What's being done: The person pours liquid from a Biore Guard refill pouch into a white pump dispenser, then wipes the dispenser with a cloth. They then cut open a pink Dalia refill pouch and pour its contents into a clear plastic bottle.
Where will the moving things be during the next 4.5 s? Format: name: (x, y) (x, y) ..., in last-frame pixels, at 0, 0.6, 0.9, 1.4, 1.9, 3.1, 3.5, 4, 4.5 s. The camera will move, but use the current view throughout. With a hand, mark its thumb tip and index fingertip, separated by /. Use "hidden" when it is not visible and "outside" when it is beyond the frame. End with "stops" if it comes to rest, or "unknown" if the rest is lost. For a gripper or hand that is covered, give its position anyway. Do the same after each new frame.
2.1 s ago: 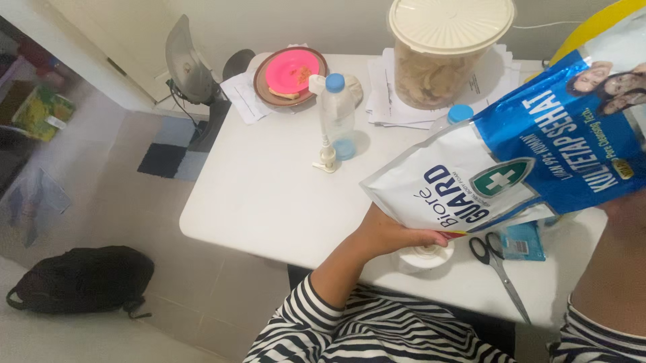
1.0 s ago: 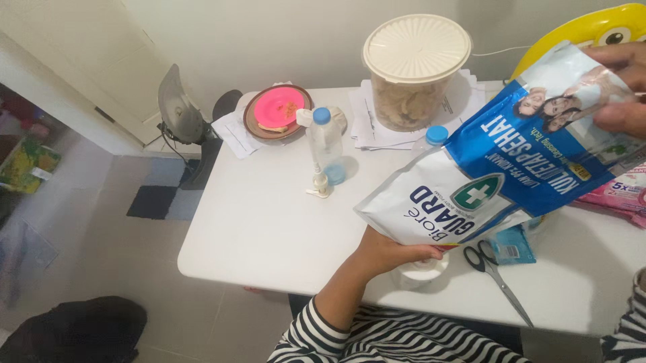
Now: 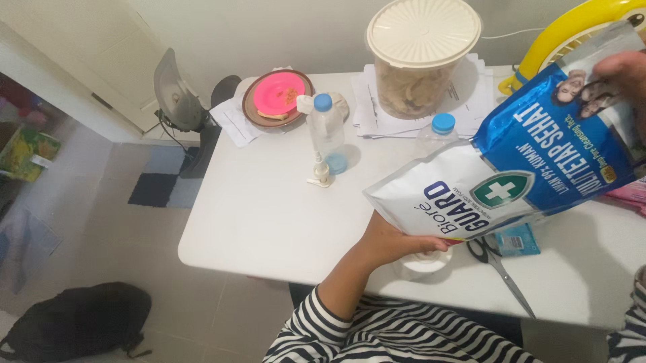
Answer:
Biore Guard refill pouch: (520, 161) (515, 157) (515, 159) (522, 167) (528, 181) (534, 178) (541, 183) (549, 197) (549, 193)
left hand: (445, 249)/(442, 203) (439, 246)/(437, 205) (440, 245)/(442, 213) (444, 244)/(445, 214) (444, 243)/(439, 200) (416, 288)/(411, 212) (427, 281)/(425, 231) stops
right hand: (572, 70)/(578, 89) (572, 70)/(574, 77) (576, 117)/(555, 104) (497, 239)/(475, 200) (506, 230)/(481, 197) (513, 227)/(493, 194) (523, 229)/(502, 194) (534, 224)/(512, 201) (535, 237)/(510, 201)

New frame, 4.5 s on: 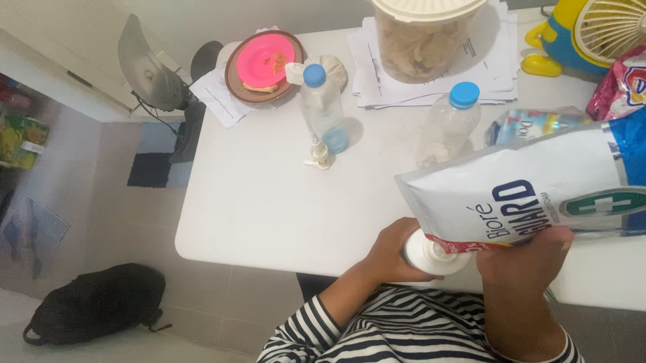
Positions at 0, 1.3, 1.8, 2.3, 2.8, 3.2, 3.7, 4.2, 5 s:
Biore Guard refill pouch: (585, 182) (590, 167) (589, 168) (583, 166) (580, 164) (577, 161) (580, 162) (573, 168) (572, 175)
left hand: (436, 279)/(434, 226) (438, 282)/(433, 227) (438, 280)/(432, 226) (437, 282)/(431, 227) (433, 279)/(428, 221) (434, 276)/(426, 209) (433, 277)/(424, 213) (433, 278)/(427, 222) (432, 279)/(427, 223)
right hand: (568, 237)/(535, 189) (558, 225)/(537, 187) (553, 225)/(533, 191) (545, 221)/(531, 190) (538, 218)/(534, 186) (535, 215)/(527, 188) (532, 213)/(530, 188) (534, 218)/(531, 186) (541, 224)/(529, 195)

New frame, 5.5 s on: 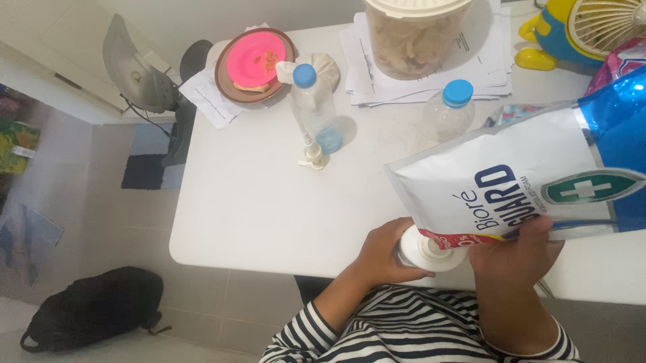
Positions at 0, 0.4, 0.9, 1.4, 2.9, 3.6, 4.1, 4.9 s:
Biore Guard refill pouch: (573, 169) (573, 166) (573, 160) (571, 163) (563, 146) (557, 143) (554, 142) (559, 161)
right hand: (542, 220)/(532, 182) (540, 218)/(527, 190) (536, 216)/(526, 181) (534, 217)/(527, 182) (530, 203)/(525, 176) (521, 198)/(516, 183) (521, 202)/(512, 181) (516, 211)/(522, 187)

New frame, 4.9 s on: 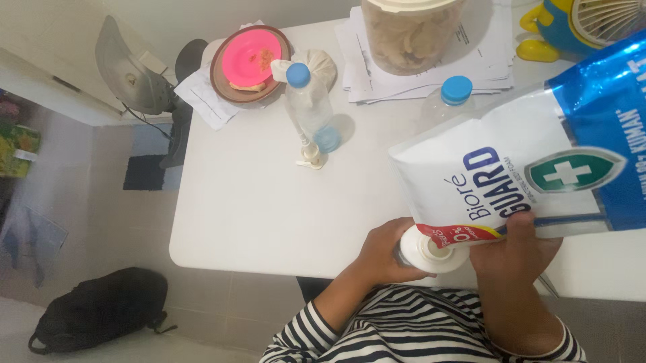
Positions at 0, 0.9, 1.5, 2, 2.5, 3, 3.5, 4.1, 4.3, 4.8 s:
Biore Guard refill pouch: (563, 159) (566, 176) (569, 181) (572, 188) (568, 183) (571, 176) (566, 153) (563, 154) (562, 155) (560, 158)
right hand: (519, 212)/(525, 187) (515, 224)/(525, 191) (519, 227)/(514, 197) (518, 229)/(512, 198) (514, 227)/(510, 198) (515, 222)/(527, 192) (515, 206)/(515, 185) (512, 207)/(514, 187) (509, 212)/(515, 187) (491, 220)/(509, 185)

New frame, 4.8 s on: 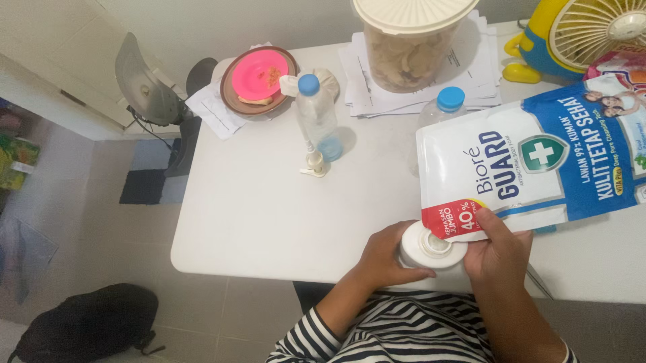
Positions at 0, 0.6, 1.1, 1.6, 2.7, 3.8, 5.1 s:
left hand: (433, 278)/(425, 225) (433, 278)/(424, 224) (419, 218)/(424, 201) (448, 226)/(450, 199) (452, 230)/(449, 204) (441, 237)/(450, 207) (443, 233)/(454, 200)

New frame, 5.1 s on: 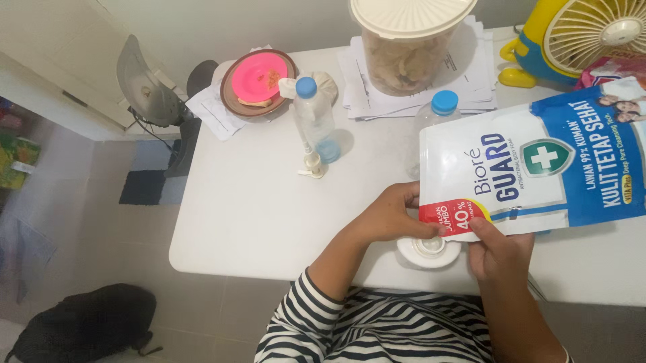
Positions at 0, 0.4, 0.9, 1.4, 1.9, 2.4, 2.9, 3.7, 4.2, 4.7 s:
Biore Guard refill pouch: (545, 161) (551, 170) (574, 175) outside outside outside outside outside outside outside
left hand: (438, 233)/(449, 201) (439, 211)/(443, 185) (438, 239)/(429, 194) (423, 244)/(411, 205) (410, 226)/(398, 198) (405, 230)/(394, 203) (402, 230)/(391, 203) outside outside outside
right hand: (475, 219)/(500, 185) (484, 214)/(507, 183) (602, 214)/(576, 190) outside outside outside outside outside outside outside

